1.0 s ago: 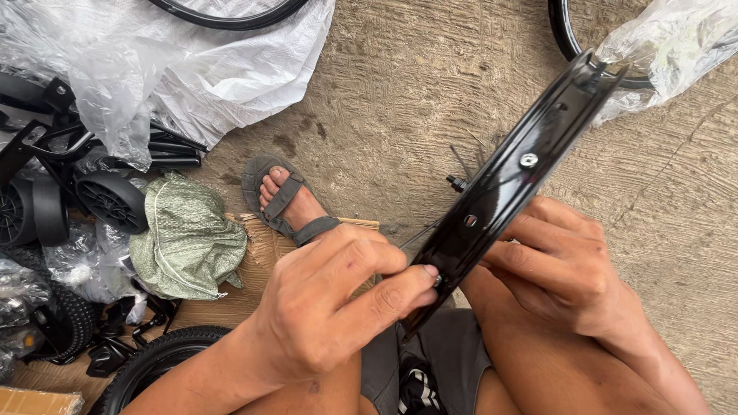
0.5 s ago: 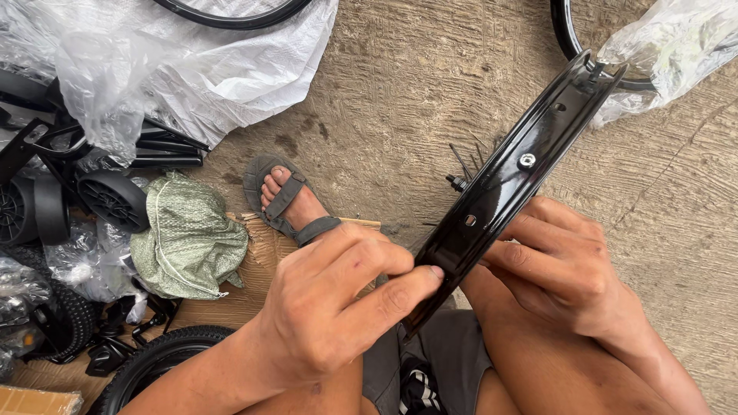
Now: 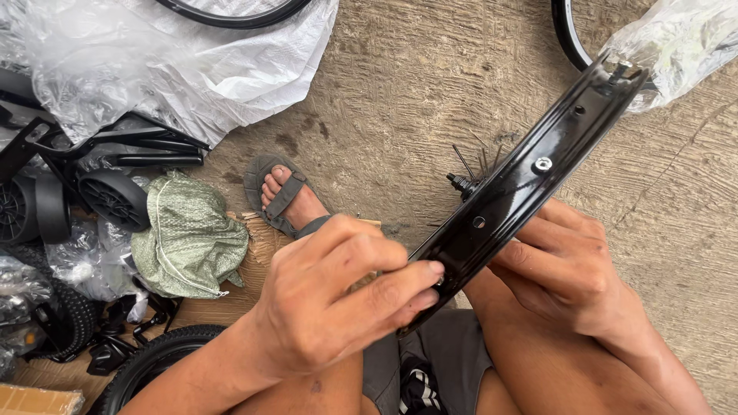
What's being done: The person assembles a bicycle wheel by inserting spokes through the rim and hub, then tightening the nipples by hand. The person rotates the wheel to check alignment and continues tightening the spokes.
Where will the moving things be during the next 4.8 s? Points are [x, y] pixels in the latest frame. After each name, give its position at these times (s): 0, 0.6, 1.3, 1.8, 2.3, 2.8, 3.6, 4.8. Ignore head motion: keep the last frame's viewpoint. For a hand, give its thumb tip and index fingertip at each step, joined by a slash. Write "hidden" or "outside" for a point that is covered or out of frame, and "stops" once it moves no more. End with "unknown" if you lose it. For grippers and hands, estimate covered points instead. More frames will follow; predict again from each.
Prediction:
black bicycle wheel with hub and spokes: [514, 196] [482, 211] [422, 228] [430, 227] [425, 223] [436, 222] [417, 207] [349, 151]
left hand: [424, 292]/[430, 269] [437, 283]/[439, 244] [452, 280]/[453, 250] [440, 273]/[459, 246] [439, 278]/[431, 244] [437, 290]/[450, 263] [400, 264]/[417, 245] [326, 191]/[334, 182]
right hand: [484, 259]/[477, 241] [479, 263]/[478, 249] [440, 263]/[440, 251] [443, 256]/[441, 231] [437, 257]/[441, 237] [443, 263]/[447, 251] [466, 255]/[462, 213] [379, 177]/[364, 165]

